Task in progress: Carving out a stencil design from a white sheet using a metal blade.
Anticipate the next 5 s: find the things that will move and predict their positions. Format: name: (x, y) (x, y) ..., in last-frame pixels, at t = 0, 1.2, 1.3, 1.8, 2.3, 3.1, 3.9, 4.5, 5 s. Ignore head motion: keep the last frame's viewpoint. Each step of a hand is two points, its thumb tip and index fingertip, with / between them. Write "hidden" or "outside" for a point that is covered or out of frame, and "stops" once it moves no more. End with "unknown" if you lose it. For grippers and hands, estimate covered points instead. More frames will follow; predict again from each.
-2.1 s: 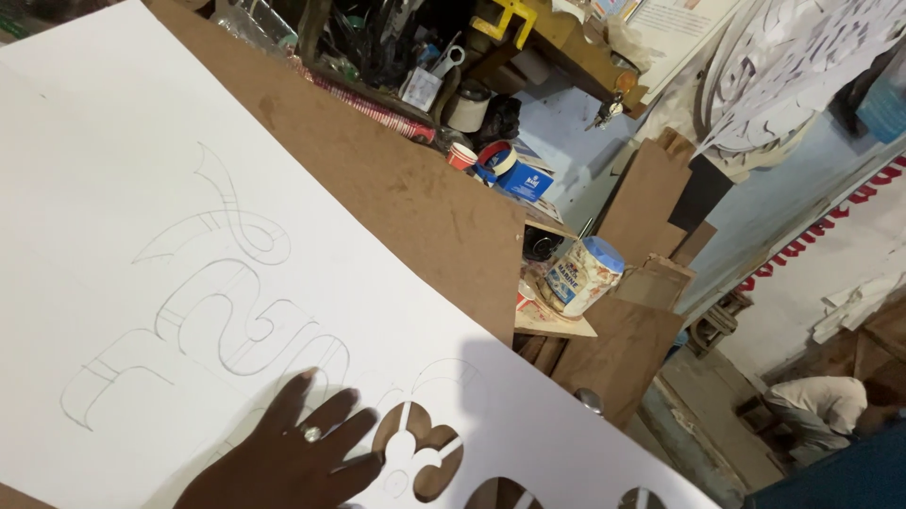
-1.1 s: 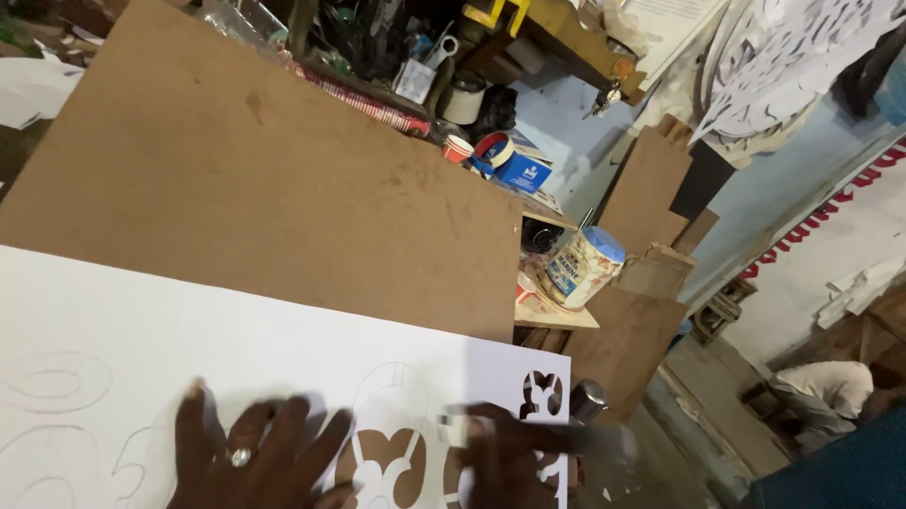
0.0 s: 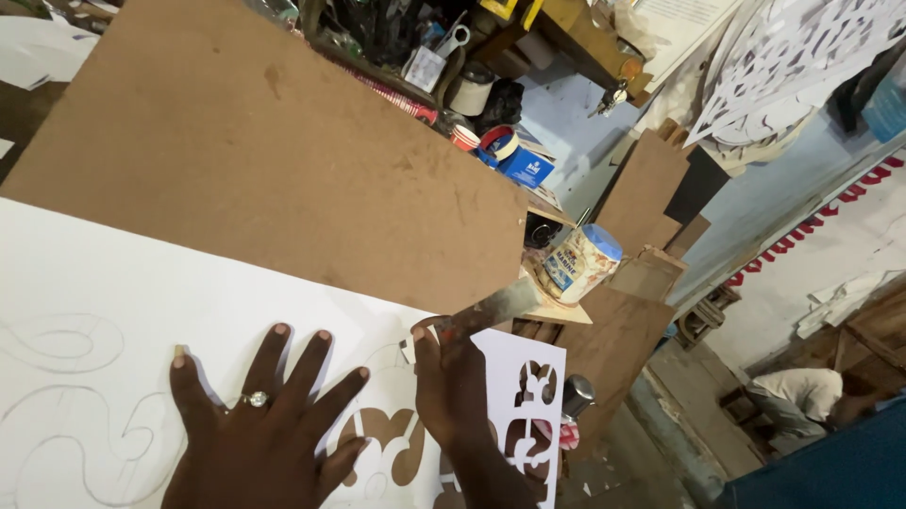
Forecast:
flat metal cutting blade: (474, 318) (488, 343) (489, 343) (480, 322) (472, 329) (477, 352) (457, 337) (445, 328) (454, 326)
left hand: (358, 436)/(352, 368) (355, 449)/(352, 376) (355, 450)/(351, 379) (359, 440)/(353, 369) (360, 438)/(354, 369) (396, 418)/(396, 349) (393, 416)/(399, 349) stops
right hand: (423, 331)/(419, 342) (433, 341)/(427, 349) (436, 340)/(430, 347) (433, 339)/(426, 355) (428, 352)/(423, 355) (429, 364)/(422, 363) (422, 360)/(419, 359) (422, 353)/(423, 357) (428, 353)/(426, 356)

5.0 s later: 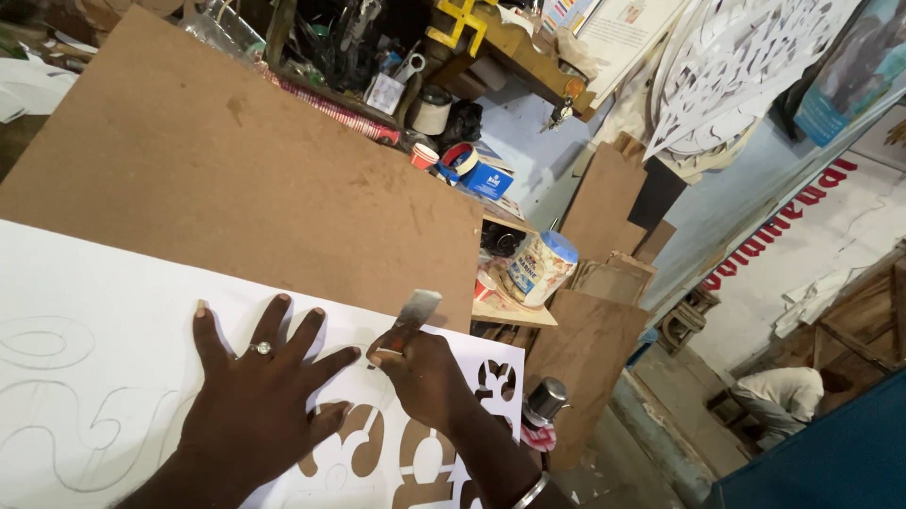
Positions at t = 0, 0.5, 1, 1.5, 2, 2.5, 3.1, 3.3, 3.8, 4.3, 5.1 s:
flat metal cutting blade: (403, 328) (410, 328) (417, 330) (424, 337) (429, 344) (435, 352) (436, 359) (434, 359) (421, 326) (407, 327) (405, 310)
right hand: (378, 353)/(378, 358) (379, 356)/(384, 357) (382, 358)/(388, 362) (385, 361)/(389, 366) (387, 367)/(392, 378) (391, 374)/(399, 392) (390, 381)/(400, 410) (390, 381)/(399, 404) (379, 341)/(379, 342) stops

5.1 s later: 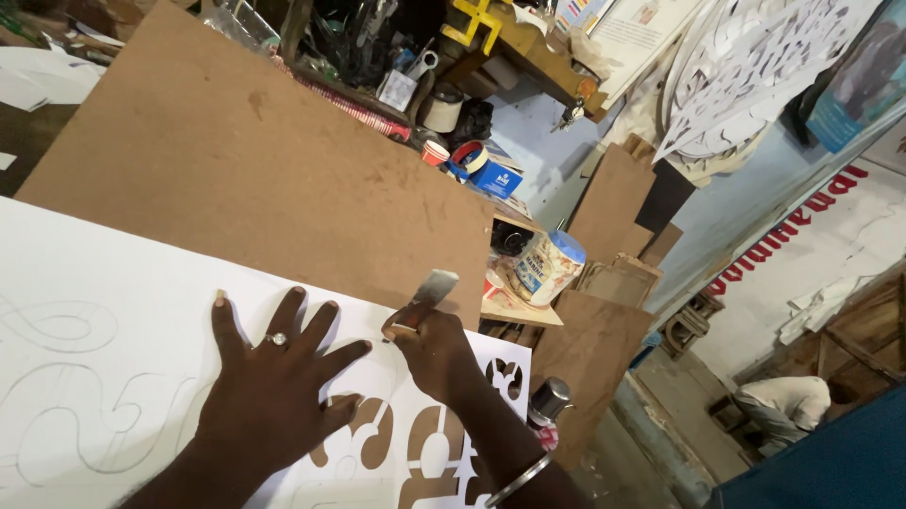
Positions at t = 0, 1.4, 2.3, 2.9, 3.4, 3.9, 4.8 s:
flat metal cutting blade: (420, 304) (443, 316) (454, 336) (456, 352) (454, 363) (455, 364) (472, 375)
left hand: (357, 402)/(365, 338) (351, 399)/(354, 341) (354, 398)/(360, 336) (352, 397)/(359, 334) (354, 397)/(358, 334) (355, 396)/(360, 333) (375, 381)/(385, 318)
right hand: (393, 330)/(394, 335) (403, 341)/(411, 346) (412, 352)/(418, 374) (411, 365)/(416, 382) (409, 373)/(415, 400) (409, 376)/(414, 392) (423, 371)/(417, 370)

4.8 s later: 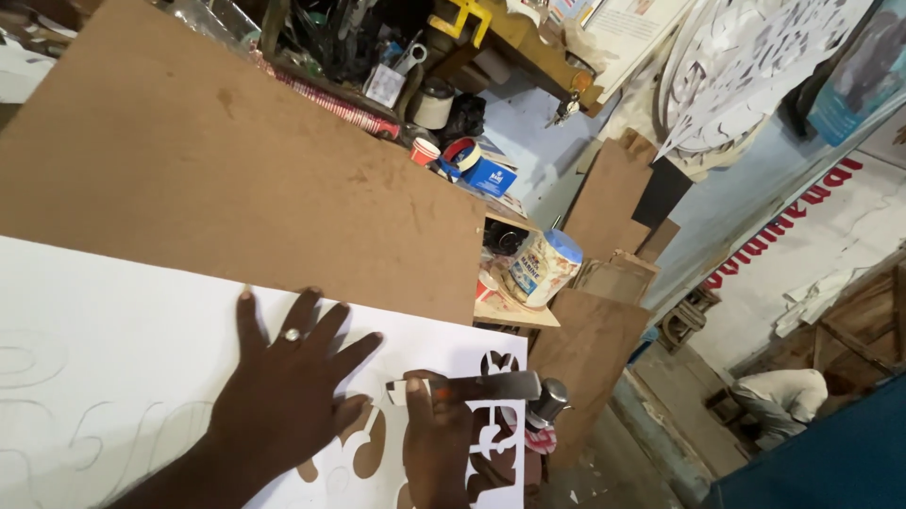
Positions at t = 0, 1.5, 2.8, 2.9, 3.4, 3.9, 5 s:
flat metal cutting blade: (467, 389) (478, 396) (446, 351) (447, 348) (449, 350) (447, 354) (449, 374)
left hand: (362, 402)/(372, 334) (353, 459)/(361, 451) (357, 417)/(365, 381) stops
right hand: (415, 386)/(408, 384) (430, 382)/(421, 382) (401, 362)/(402, 372) (401, 362)/(408, 382) (401, 364)/(407, 383) (399, 367)/(407, 382) (398, 380)/(398, 401)

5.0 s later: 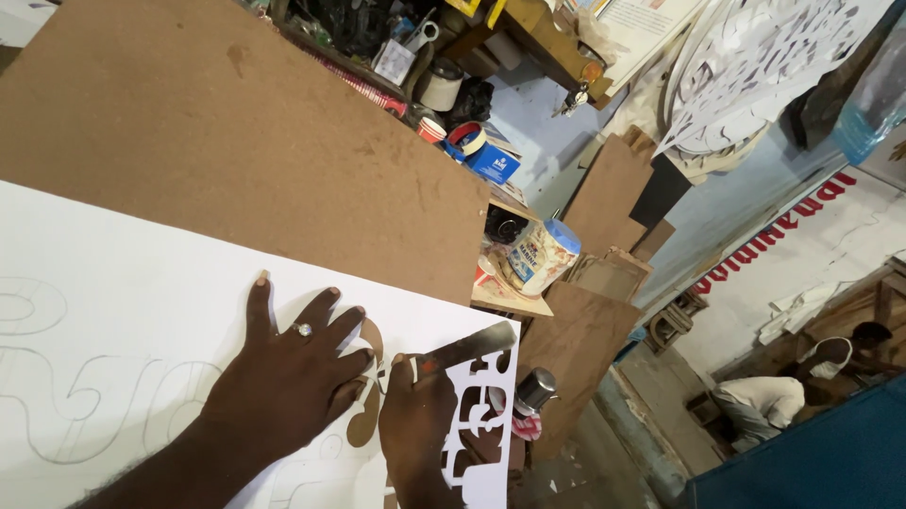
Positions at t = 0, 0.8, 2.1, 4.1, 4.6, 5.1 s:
white paper stencil sheet: (231, 362) (231, 362) (231, 362) (231, 362) (231, 362) (231, 407)
flat metal cutting blade: (450, 355) (457, 391) (466, 420) hidden hidden hidden
left hand: (357, 385)/(366, 353) (363, 395)/(378, 352) (377, 382)/(389, 359) unknown
right hand: (400, 357)/(398, 379) (405, 378)/(398, 382) (421, 393)/(415, 390) unknown

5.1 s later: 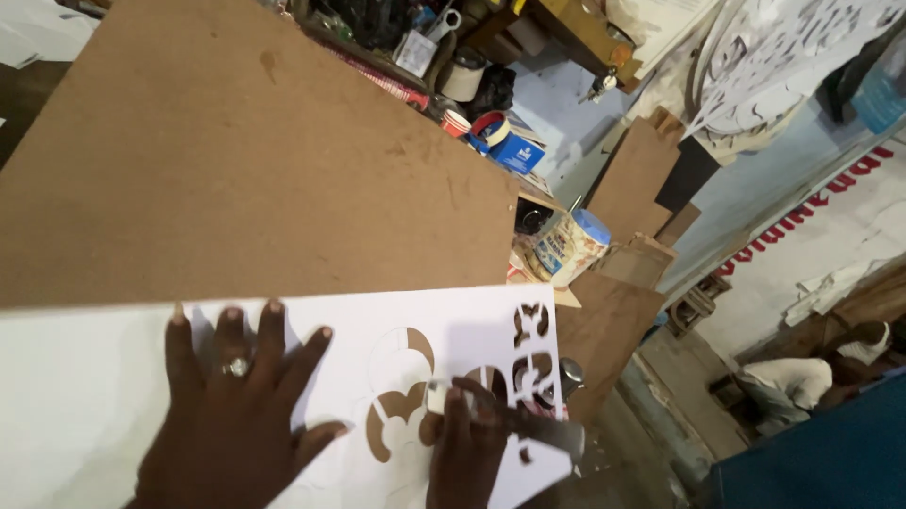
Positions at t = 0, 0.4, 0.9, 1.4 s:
white paper stencil sheet: (269, 413) (295, 437) stops
left hand: (341, 421)/(316, 330) (351, 441)/(328, 357) stops

